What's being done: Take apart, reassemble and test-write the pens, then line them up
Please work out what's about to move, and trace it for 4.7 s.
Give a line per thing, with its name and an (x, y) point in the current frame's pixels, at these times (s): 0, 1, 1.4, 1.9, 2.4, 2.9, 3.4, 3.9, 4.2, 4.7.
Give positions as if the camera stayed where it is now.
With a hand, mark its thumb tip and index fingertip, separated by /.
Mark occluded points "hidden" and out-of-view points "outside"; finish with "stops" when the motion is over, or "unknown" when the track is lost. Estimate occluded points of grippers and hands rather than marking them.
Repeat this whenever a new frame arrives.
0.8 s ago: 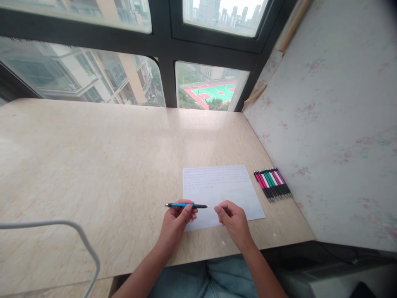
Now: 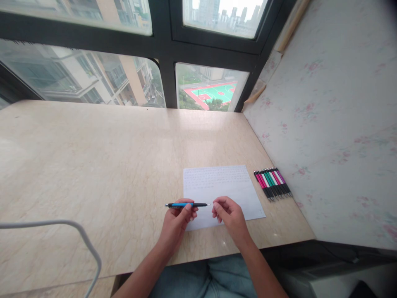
black rubber grip sleeve: (199, 204) (203, 207) (203, 207) (204, 207) (204, 207) (198, 202) (198, 202) (213, 207) (218, 192) (212, 192)
right hand: (215, 203)/(214, 206) (212, 209)/(210, 207) (212, 209)/(209, 207) (212, 212)/(210, 209) (213, 211)/(210, 208) (216, 194)/(212, 195) (214, 194)/(210, 187) (215, 208)/(211, 207) (219, 194)/(217, 192) (209, 205)/(206, 216)

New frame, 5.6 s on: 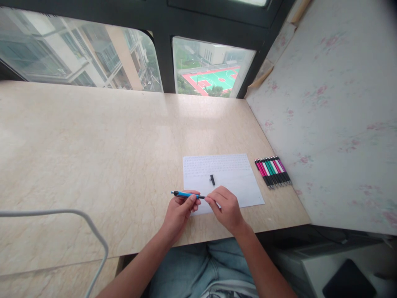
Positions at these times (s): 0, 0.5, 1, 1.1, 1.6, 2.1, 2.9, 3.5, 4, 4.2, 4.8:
black lower pen tube: (203, 197) (203, 200) (206, 203) (206, 201) (206, 195) (207, 193) (207, 194) (226, 187) (218, 177) stops
thin black ink refill: hidden hidden hidden hidden hidden hidden hidden (202, 189) (202, 188) (202, 189) (208, 195)
left hand: (196, 196)/(198, 195) (193, 195)/(197, 197) (194, 197)/(198, 197) (194, 196)/(198, 196) (192, 192)/(196, 191) (191, 191)/(195, 191) (190, 191)/(196, 191) (185, 188)/(190, 188) (185, 187)/(189, 187) (185, 188)/(190, 188) (193, 192)/(196, 191)
right hand: (208, 198)/(206, 204) (208, 201)/(206, 211) (208, 201)/(207, 215) (209, 201)/(208, 213) (212, 195)/(208, 205) (210, 198)/(209, 192) (212, 196)/(209, 192) (230, 191)/(225, 188) (223, 177)/(222, 181) (220, 176)/(220, 181) (212, 197)/(207, 198)

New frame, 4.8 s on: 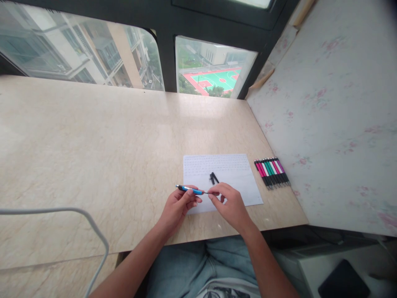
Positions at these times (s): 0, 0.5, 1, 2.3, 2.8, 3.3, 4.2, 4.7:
blue pen barrel: (190, 190) (183, 186) (183, 185) (186, 187) (188, 191) (187, 189) (190, 198) (211, 183)
thin black ink refill: (208, 193) (202, 193) (202, 191) (220, 179) stops
small pen spring: (208, 193) (216, 191) (219, 179) hidden hidden hidden hidden hidden
small white pen clicker insert: hidden hidden hidden hidden (197, 197) (216, 185) (223, 180) (223, 180)
left hand: (193, 190)/(196, 190) (185, 185)/(188, 185) (186, 185)/(188, 185) (188, 186)/(191, 187) (193, 192)/(193, 191) (192, 191)/(194, 191) (193, 199)/(194, 200) (197, 200)/(197, 205)
right hand: (211, 196)/(207, 197) (220, 193)/(216, 193) (220, 178)/(217, 179) (223, 187)/(221, 183) (202, 192)/(196, 196) (219, 186)/(215, 187) (199, 198)/(193, 201) (219, 192)/(215, 194)

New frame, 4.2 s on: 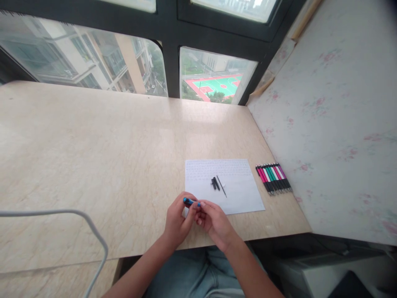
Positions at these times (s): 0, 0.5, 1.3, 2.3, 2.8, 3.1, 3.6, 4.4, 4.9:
blue pen barrel: (192, 203) (213, 188) (231, 185) (230, 184) (230, 184) (230, 184) (230, 184) (229, 181) (210, 203)
left hand: (195, 204)/(196, 205) (199, 205)/(199, 210) (201, 205)/(200, 212) (215, 217)/(211, 233) (213, 217)/(212, 230) (214, 219)/(212, 231) (215, 224)/(214, 235) (211, 218)/(213, 228) (210, 215)/(212, 208)
right hand: (201, 203)/(194, 206) (220, 198)/(217, 199) (234, 195)/(235, 201) (216, 214)/(223, 230) (221, 209)/(224, 223) (223, 210)/(224, 225) (219, 210)/(222, 226) (232, 191)/(234, 187) (216, 215)/(215, 216)

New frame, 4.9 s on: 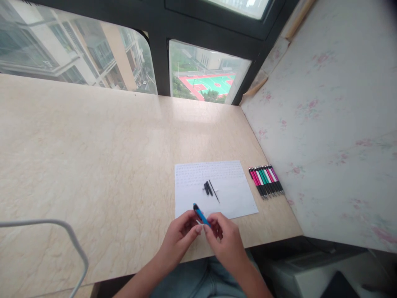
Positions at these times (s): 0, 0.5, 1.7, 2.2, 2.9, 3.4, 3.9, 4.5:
blue pen barrel: (201, 214) (189, 214) (182, 210) (184, 213) (182, 212) (173, 204) (173, 204) (180, 208)
thin black ink refill: (215, 191) (215, 191) (215, 191) (215, 191) (215, 191) (214, 195) (199, 213) (202, 214)
small white pen clicker insert: (217, 190) (217, 190) (197, 217) (198, 218) hidden hidden hidden hidden
left hand: (201, 226)/(203, 218) (192, 212)/(196, 214) (185, 209)/(187, 207) (186, 211)/(189, 210) (185, 209)/(187, 210) (176, 203)/(178, 203) (178, 203)/(179, 203) (185, 209)/(186, 206)
right hand: (208, 226)/(207, 226) (224, 193)/(219, 189) (199, 220)/(197, 218) (201, 218)/(199, 218) (219, 199)/(219, 195) (221, 207)/(220, 209) (215, 219)/(208, 219) (213, 216)/(209, 215)

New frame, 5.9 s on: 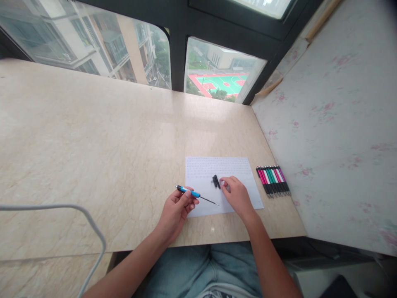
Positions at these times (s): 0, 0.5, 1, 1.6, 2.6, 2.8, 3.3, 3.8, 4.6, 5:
black lower pen tube: (218, 181) (218, 181) (218, 181) (218, 181) (218, 181) (218, 181) (221, 178) (224, 198) (208, 200) (209, 201)
small pen spring: (221, 182) (220, 196) (218, 198) (215, 201) (203, 195) (202, 194) (201, 194) (201, 193) hidden hidden
right hand: (224, 186)/(219, 182) (224, 197)/(223, 200) (224, 200)/(223, 203) (220, 201)/(219, 202) (217, 201)/(215, 197) (226, 192)/(223, 186) (226, 185)/(222, 180) (229, 201)/(226, 199) (214, 202)/(211, 201) (215, 203)/(212, 205)

